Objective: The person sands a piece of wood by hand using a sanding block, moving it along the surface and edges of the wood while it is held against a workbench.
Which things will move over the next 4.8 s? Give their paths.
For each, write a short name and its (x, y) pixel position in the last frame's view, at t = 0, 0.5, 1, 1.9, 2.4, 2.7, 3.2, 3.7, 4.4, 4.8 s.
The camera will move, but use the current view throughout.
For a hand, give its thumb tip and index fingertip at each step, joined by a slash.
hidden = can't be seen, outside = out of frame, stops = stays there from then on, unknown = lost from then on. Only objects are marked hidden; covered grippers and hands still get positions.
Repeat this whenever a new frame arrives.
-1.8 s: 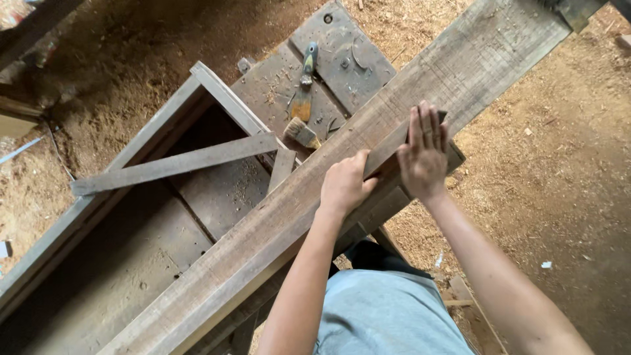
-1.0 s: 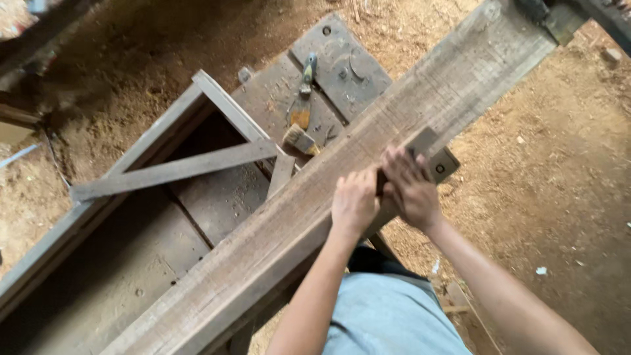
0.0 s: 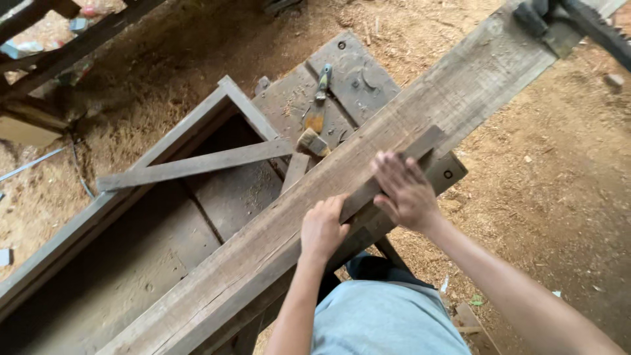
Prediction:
dark sanding block: (396, 172) (405, 164) (405, 166) (415, 149) (397, 178) (400, 175) (409, 159) (393, 166) (392, 156) (388, 163)
long narrow wooden strip: (284, 256) (284, 260) (297, 252) (292, 243) (295, 252) (297, 253) (295, 255) (288, 260) (295, 250) (293, 248)
left hand: (347, 226)/(345, 196) (350, 228)/(345, 195) (383, 196)/(383, 162) (379, 191)/(373, 165) (378, 200)/(377, 175) (383, 203)/(378, 176) (385, 201)/(379, 173) (374, 193)/(375, 178) (379, 195)/(372, 183) (378, 197)/(372, 181)
right hand: (380, 190)/(382, 153) (380, 189)/(387, 152) (395, 182)/(399, 148) (402, 177)/(401, 148) (397, 186)/(388, 165) (396, 187)/(387, 164) (406, 185)/(392, 147) (392, 185)/(367, 147) (385, 171)/(378, 144) (379, 175)/(374, 147)

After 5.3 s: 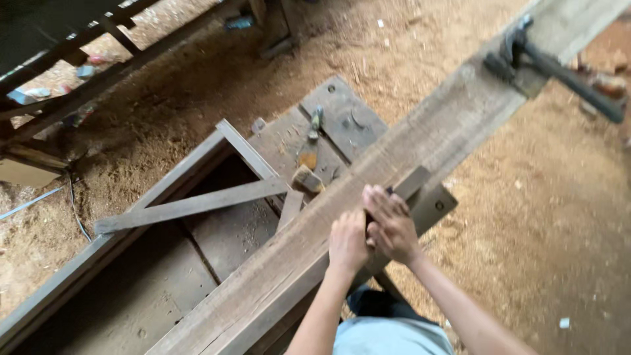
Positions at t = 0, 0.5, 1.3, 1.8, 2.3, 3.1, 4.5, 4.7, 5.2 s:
dark sanding block: (381, 205) (368, 220) (353, 229) (353, 232) (346, 233) (333, 247) (302, 276) (305, 280) (306, 266)
long narrow wooden strip: (293, 294) (289, 298) (290, 297) (288, 299) (286, 302) (279, 310) (260, 326) (266, 322) (268, 319)
left hand: (370, 240)/(365, 219) (354, 256)/(348, 230) (342, 262)/(337, 231) (339, 262)/(337, 236) (337, 266)/(331, 241) (329, 280)/(320, 250) (299, 306)/(290, 283) stops
right hand: (366, 227)/(364, 197) (355, 243)/(353, 208) (342, 254)/(343, 215) (344, 254)/(345, 216) (336, 261)/(338, 220) (327, 274)/(327, 230) (297, 302)/(293, 259) (298, 290)/(301, 250) (291, 293)/(292, 253)

